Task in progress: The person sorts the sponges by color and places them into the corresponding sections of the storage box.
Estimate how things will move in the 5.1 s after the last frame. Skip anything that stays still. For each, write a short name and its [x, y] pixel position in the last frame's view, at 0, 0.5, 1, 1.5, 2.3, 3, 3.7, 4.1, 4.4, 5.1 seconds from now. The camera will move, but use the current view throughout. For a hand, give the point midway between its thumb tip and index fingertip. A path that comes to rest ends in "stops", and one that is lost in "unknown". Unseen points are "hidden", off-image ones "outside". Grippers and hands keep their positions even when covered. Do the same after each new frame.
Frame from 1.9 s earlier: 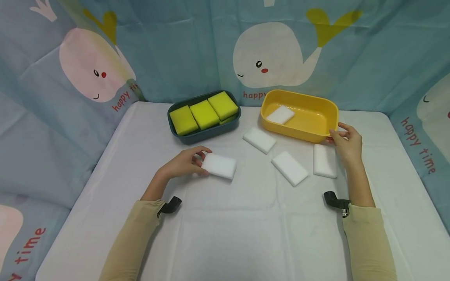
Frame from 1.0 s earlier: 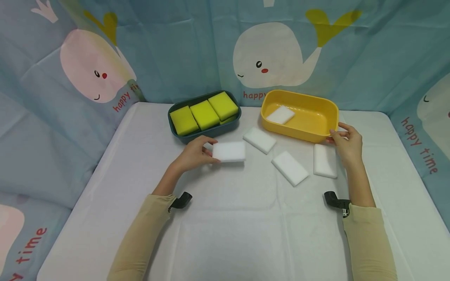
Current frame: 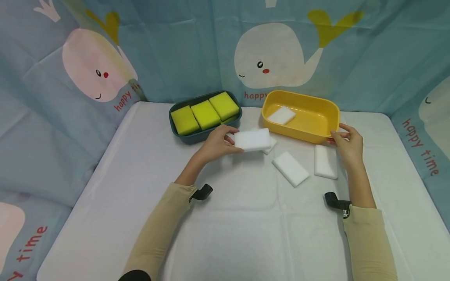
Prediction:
white rectangular sponge: [252, 140] [264, 132] [273, 124] [284, 116] [300, 111] [301, 122] stops
left hand: [237, 141] [249, 132] [258, 124] [270, 116] [285, 116] [292, 118] [286, 112] [279, 112] [268, 112] [257, 127]

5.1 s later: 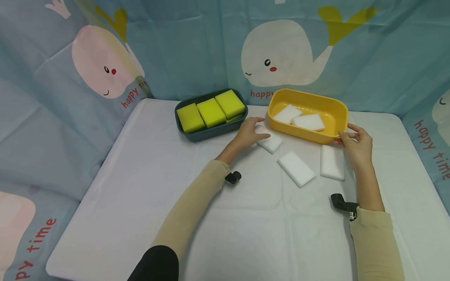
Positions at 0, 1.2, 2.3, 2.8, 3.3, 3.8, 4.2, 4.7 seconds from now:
white rectangular sponge: [269, 140] [266, 136] [273, 111] [280, 108] [287, 110] [293, 112] [287, 108] [290, 111]
left hand: [263, 126] [255, 133] [263, 113] [271, 109] [278, 111] [285, 114] [280, 111] [283, 114]

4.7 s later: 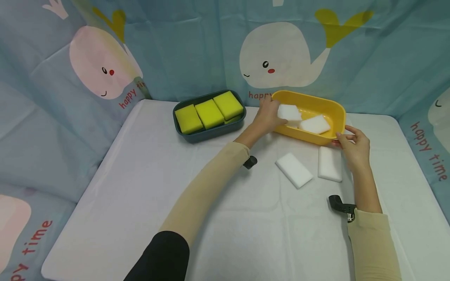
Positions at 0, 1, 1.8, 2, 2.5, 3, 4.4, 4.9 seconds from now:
left hand: [281, 115] [284, 115] [283, 116] [288, 115] [295, 122] [296, 124] [292, 155] [285, 163]

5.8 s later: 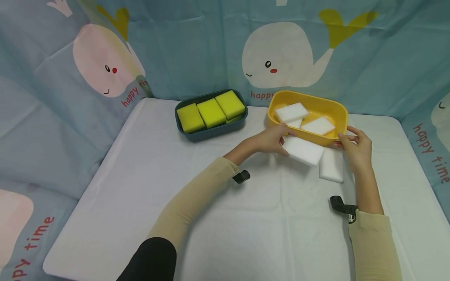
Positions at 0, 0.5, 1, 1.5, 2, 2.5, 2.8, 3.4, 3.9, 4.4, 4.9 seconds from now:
white rectangular sponge: [303, 151] [308, 127] [312, 116] [316, 118] [314, 123] stops
left hand: [290, 145] [294, 124] [298, 116] [303, 119] [305, 120] [308, 120] [311, 125] [322, 142] [324, 159] [330, 168] [331, 173]

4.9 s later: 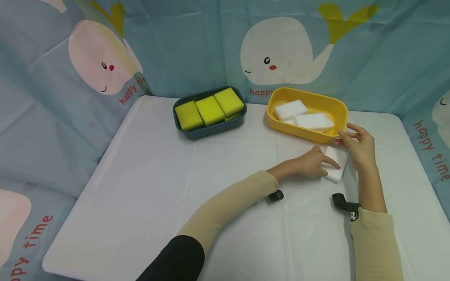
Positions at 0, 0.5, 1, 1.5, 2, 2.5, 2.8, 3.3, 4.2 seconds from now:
white rectangular sponge: [334, 164] [336, 165] [337, 166] [334, 173] [320, 170] [313, 151] [313, 139] [309, 113] [301, 112]
left hand: [331, 171] [332, 177] [332, 186] [322, 180] [307, 169] [299, 153] [299, 139] [296, 116] [290, 114]

